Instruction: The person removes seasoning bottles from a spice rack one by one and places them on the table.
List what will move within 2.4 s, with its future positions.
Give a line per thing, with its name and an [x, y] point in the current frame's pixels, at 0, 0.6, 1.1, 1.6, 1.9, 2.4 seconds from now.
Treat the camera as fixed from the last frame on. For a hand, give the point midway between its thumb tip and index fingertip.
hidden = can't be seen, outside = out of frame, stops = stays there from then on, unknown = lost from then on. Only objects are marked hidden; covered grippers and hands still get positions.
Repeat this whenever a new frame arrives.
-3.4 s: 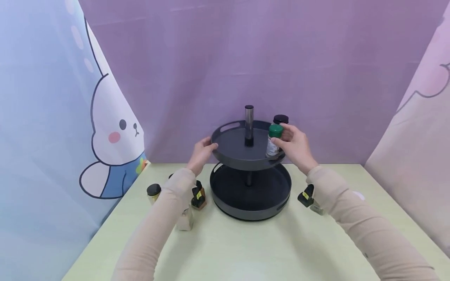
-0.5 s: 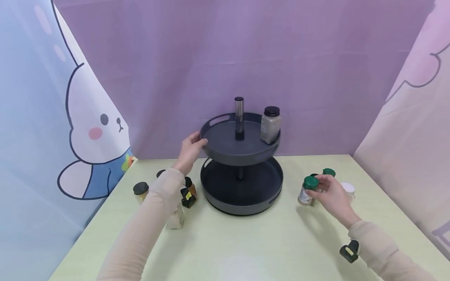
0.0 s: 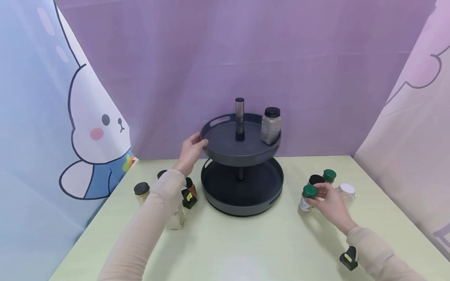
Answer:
right hand: [310, 194] [308, 196] [308, 195] [307, 160] [295, 132] [278, 118]

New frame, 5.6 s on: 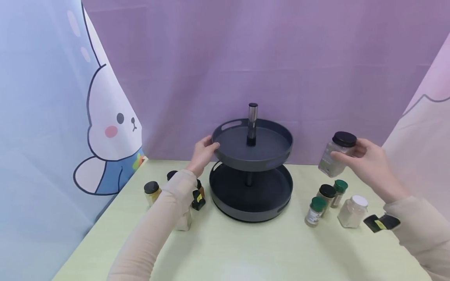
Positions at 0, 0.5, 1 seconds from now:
large black-lidded jar of gray seasoning: [337, 154] [346, 180] [349, 206]
right hand: [337, 149] [345, 176] [350, 200]

